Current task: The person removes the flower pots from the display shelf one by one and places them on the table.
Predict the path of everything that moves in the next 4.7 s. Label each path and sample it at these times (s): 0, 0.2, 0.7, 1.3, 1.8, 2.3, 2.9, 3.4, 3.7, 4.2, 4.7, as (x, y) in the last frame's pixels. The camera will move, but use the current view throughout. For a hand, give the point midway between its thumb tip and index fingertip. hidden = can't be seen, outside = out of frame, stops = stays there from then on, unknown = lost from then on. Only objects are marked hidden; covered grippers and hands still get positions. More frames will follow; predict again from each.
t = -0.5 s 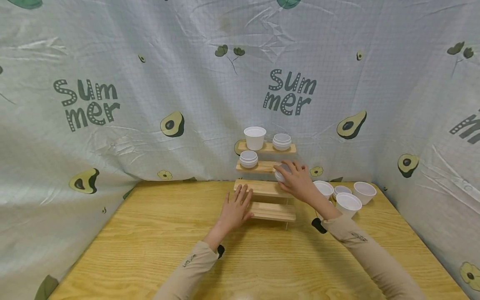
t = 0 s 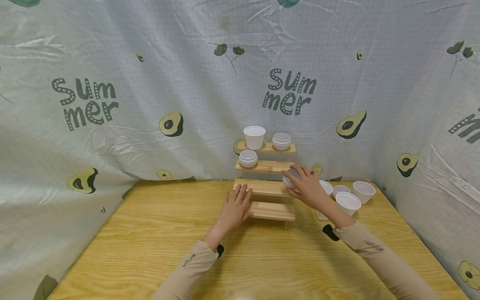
small round white ribbed flower pot: (290, 178) (296, 181) (314, 191) (339, 197) (357, 201) (368, 200) (372, 202) (372, 205) (371, 206) (371, 209) (371, 210)
right hand: (281, 181) (285, 183) (303, 192) (327, 198) (345, 201) (357, 200) (361, 200) (361, 205) (360, 206) stops

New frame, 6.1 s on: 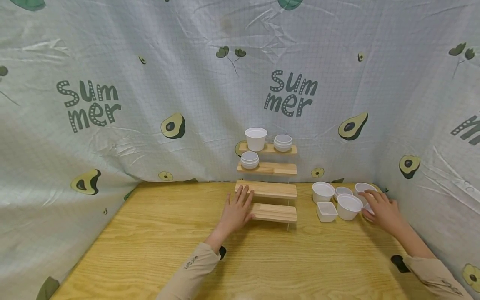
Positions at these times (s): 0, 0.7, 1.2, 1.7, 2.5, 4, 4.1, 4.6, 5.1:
small round white ribbed flower pot: (250, 160) (250, 160) (250, 160) (250, 160) (250, 160) (252, 162) (253, 163) (259, 166) (272, 172)
right hand: (358, 202) (321, 190) (299, 184) (273, 173) (245, 164) (243, 165) (244, 165) (250, 169) (264, 175)

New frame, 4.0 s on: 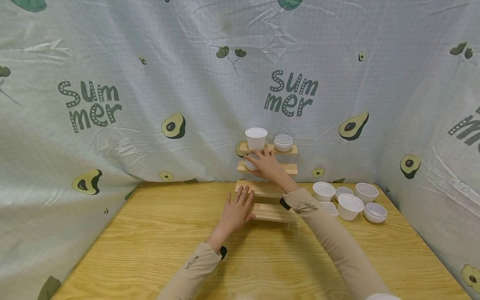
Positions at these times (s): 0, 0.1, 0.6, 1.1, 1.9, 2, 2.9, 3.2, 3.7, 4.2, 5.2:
small round white ribbed flower pot: (252, 162) (253, 163) (259, 166) (272, 172) (300, 192) (303, 194) (324, 216) (328, 221) (331, 229) (331, 232) (332, 234)
right hand: (244, 165) (245, 165) (251, 169) (264, 175) (290, 195) (293, 197) (313, 219) (318, 226) (321, 234) (321, 236) (322, 238)

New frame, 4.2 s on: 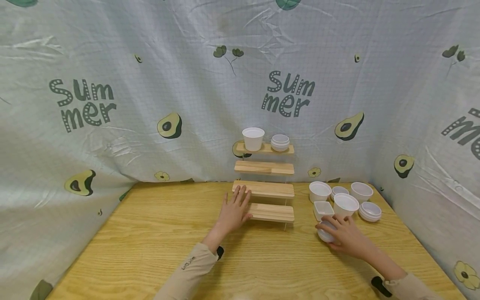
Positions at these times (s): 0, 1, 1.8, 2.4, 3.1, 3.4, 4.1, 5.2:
right hand: (318, 236) (318, 237) (307, 213) (293, 181) (285, 157) (280, 150) (271, 142) (270, 145)

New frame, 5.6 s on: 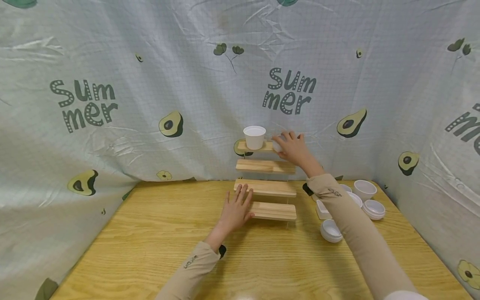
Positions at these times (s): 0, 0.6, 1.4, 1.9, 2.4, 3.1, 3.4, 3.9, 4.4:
small round white ribbed flower pot: (281, 144) (279, 151) (286, 167) (295, 181) (306, 197) (339, 214) (351, 219) (357, 224) (356, 227)
right hand: (271, 146) (271, 153) (277, 171) (285, 185) (296, 202) (326, 216) (339, 221) (346, 226) (346, 229)

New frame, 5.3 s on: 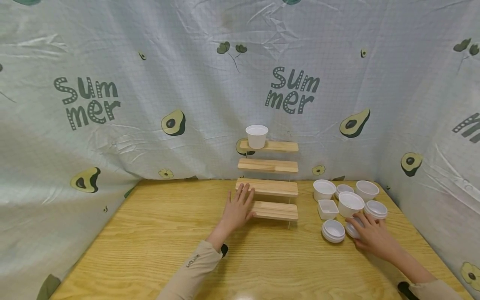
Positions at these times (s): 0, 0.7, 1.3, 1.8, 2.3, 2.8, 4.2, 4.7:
right hand: (346, 230) (345, 230) (335, 214) (320, 203) (303, 189) (284, 172) (250, 136) (244, 136)

